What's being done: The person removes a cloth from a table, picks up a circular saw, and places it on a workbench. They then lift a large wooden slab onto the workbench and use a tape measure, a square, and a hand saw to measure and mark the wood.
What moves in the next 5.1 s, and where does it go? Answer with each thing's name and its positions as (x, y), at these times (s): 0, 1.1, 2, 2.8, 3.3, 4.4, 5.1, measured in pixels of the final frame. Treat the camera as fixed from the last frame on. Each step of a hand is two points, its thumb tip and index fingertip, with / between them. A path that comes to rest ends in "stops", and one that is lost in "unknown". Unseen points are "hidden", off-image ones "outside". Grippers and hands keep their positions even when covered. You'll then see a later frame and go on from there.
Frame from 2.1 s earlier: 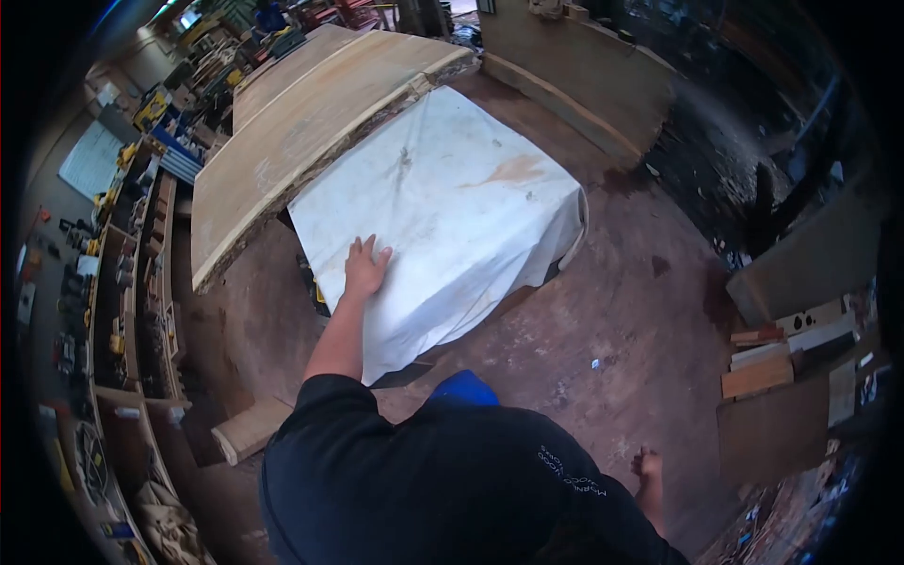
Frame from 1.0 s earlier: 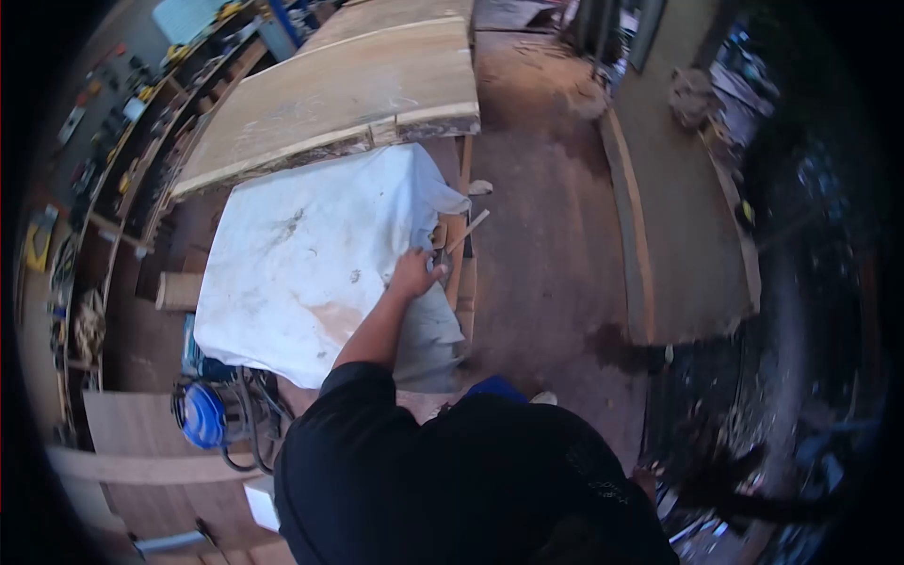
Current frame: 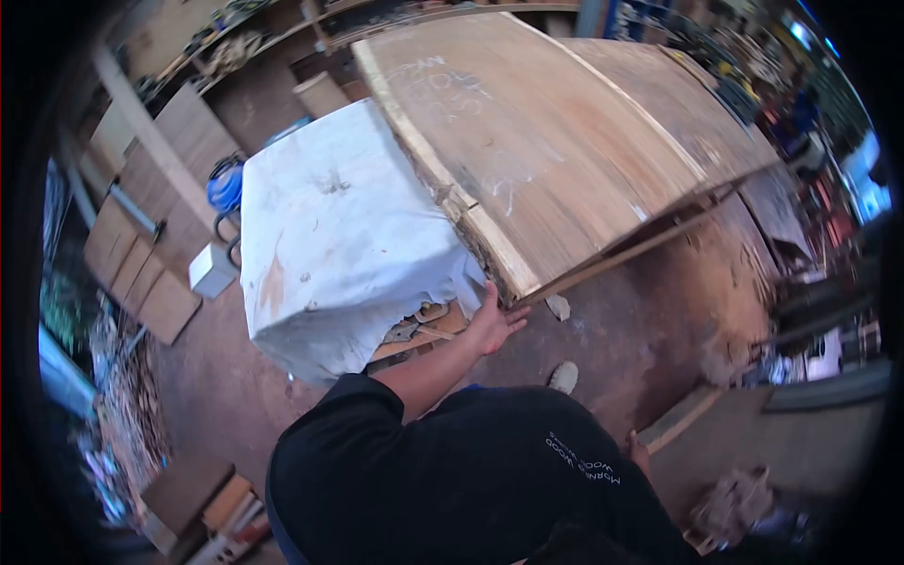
large live-edge wooden slab: (523, 138) (515, 135) (502, 136) (499, 152) (497, 147) (497, 145) (512, 160)
left hand: (484, 281)/(512, 293) (493, 273)/(498, 277) (438, 271)/(443, 276) (404, 303)/(414, 303) (404, 299)/(413, 300) (401, 279)/(410, 291) (455, 304)/(452, 318)
right hand: (631, 431)/(625, 437) (664, 196)/(643, 206) (647, 203)/(628, 213) (626, 240)/(607, 251) (628, 245)/(608, 255) (626, 253)/(608, 259) (658, 255)/(638, 263)

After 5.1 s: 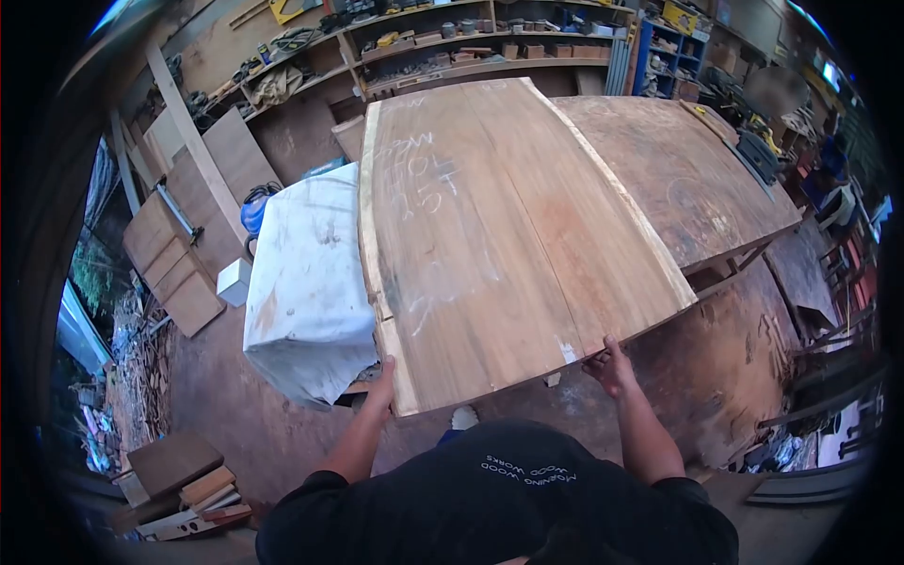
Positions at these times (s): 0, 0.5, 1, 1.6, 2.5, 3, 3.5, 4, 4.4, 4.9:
large live-edge wooden slab: (497, 226) (499, 226) (471, 226) (464, 220) (502, 223) (503, 230) (486, 226) (487, 224) (502, 214) (489, 215)
left hand: (391, 359)/(397, 370) (387, 366)/(401, 369) (382, 361)/(397, 365) (375, 362)/(388, 366) (368, 359)/(371, 369) (370, 356)/(371, 366) (371, 359)/(371, 366) (369, 360)/(372, 367) (368, 359)/(376, 373) (371, 361)/(383, 368)
right hand: (609, 337)/(592, 343) (606, 339)/(589, 341) (590, 335)/(575, 337) (572, 342)/(555, 345) (578, 354)/(569, 353) (715, 537)/(677, 552) (530, 356)/(525, 358) (637, 342)/(622, 353) (660, 322)/(635, 323) (648, 316)/(632, 315)

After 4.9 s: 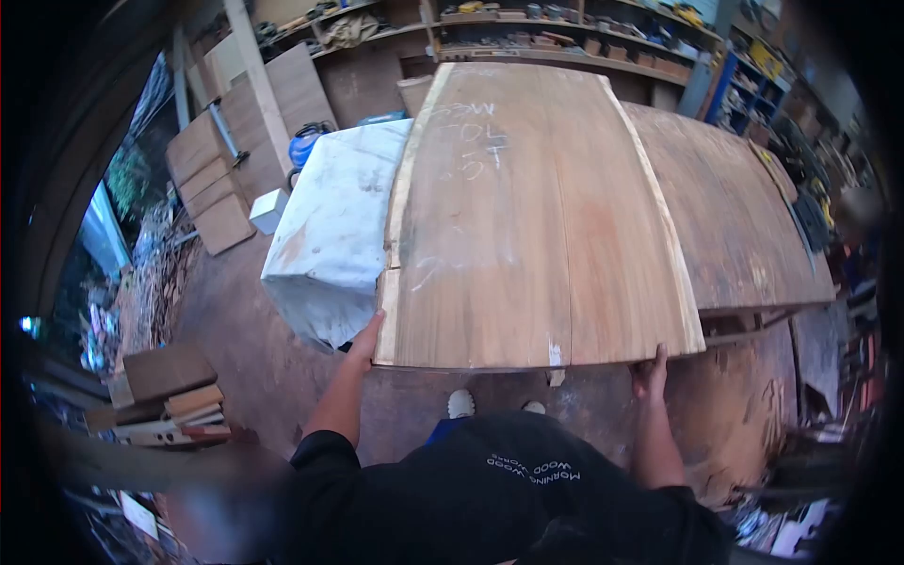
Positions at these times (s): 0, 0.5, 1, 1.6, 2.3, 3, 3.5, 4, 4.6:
large live-edge wooden slab: (534, 201) (543, 215) (524, 234) (518, 218) (513, 209) (529, 220) (521, 219) (512, 226) (494, 215)
left hand: (382, 316)/(392, 325) (399, 335)/(409, 349) (353, 317)/(363, 326) (354, 323)/(359, 323) (357, 337)/(350, 338) (355, 336)/(367, 336) (331, 318)/(345, 322) (324, 319)/(335, 325) (313, 328)/(318, 332)
right hand: (664, 346)/(649, 340) (681, 345)/(666, 343) (641, 362)/(630, 359) (634, 370)/(624, 370) (577, 473)/(569, 470) (625, 381)/(605, 365) (602, 376)/(585, 357) (575, 386)/(563, 371) (567, 381)/(558, 377)

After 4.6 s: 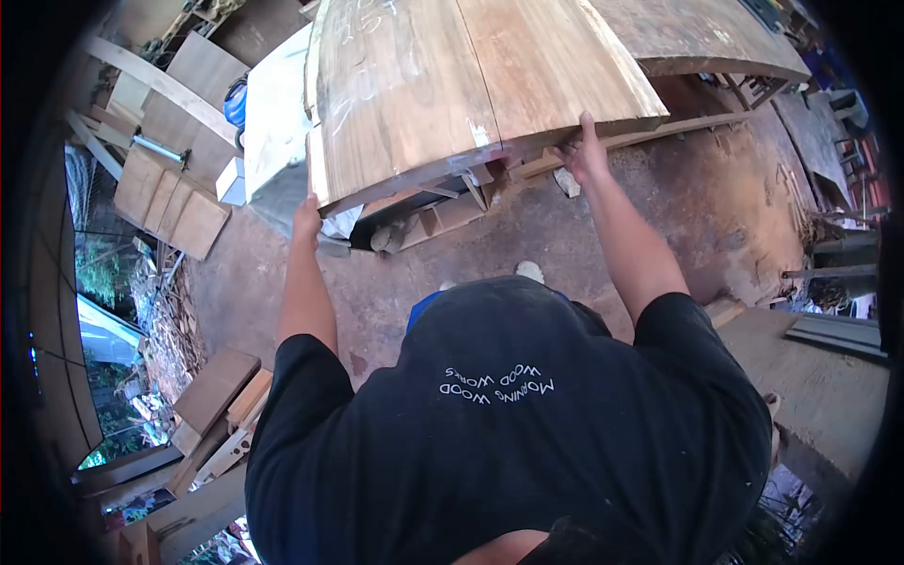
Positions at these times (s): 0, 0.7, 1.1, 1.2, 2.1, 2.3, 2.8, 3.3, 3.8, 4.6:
large live-edge wooden slab: (445, 49) (467, 14) (467, 14) (467, 14) (467, 14) (467, 14) (467, 14) (467, 14) (467, 14) outside
left hand: (312, 193)/(319, 202) (330, 424)/(332, 424) (223, 341)/(226, 338) (222, 345)/(225, 343) (184, 177)/(188, 180) (200, 114)/(205, 115) (255, 35)/(261, 37) outside outside outside
right hand: (584, 114)/(574, 129) (485, 233)/(495, 243) (275, 258)/(287, 251) (252, 252)/(260, 242) (213, 122)/(221, 116) (229, 80)/(237, 76) (247, 38)/(256, 35) outside/(308, 0) outside outside

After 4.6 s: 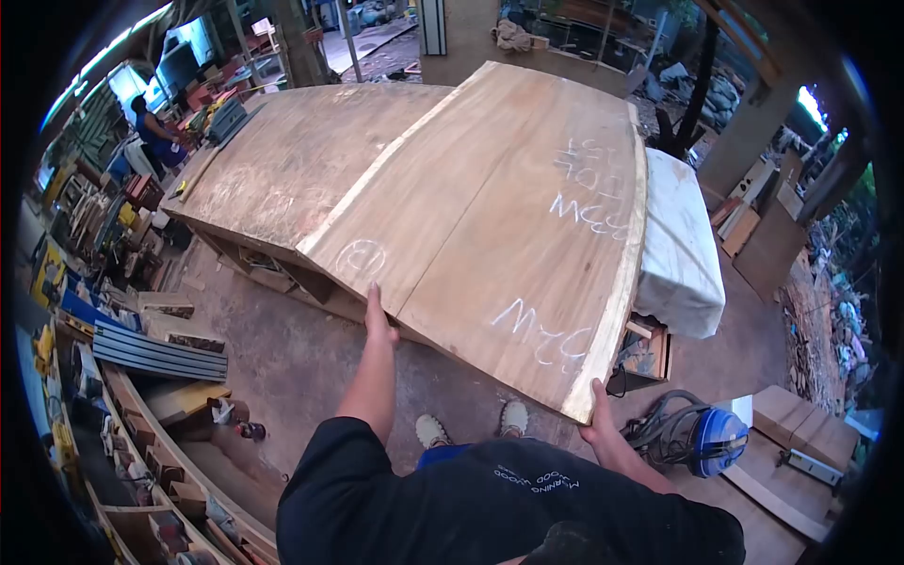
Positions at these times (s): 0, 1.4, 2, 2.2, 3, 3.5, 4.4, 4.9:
large live-edge wooden slab: (508, 212) (496, 286) (484, 390) (484, 390) (484, 390) (484, 390) (507, 266) (516, 223)
left hand: (372, 282)/(384, 285) (415, 452)/(419, 451) (451, 446)/(443, 440) (447, 439)/(434, 430) (448, 436)/(435, 415) (441, 434)/(425, 412) (432, 353)/(415, 342) (430, 351)/(416, 343)
right hand: (595, 382)/(580, 381) (547, 408)/(538, 370) (542, 385)/(537, 357) (541, 387)/(540, 359) (534, 394)/(542, 380) (538, 395)/(546, 384) stops

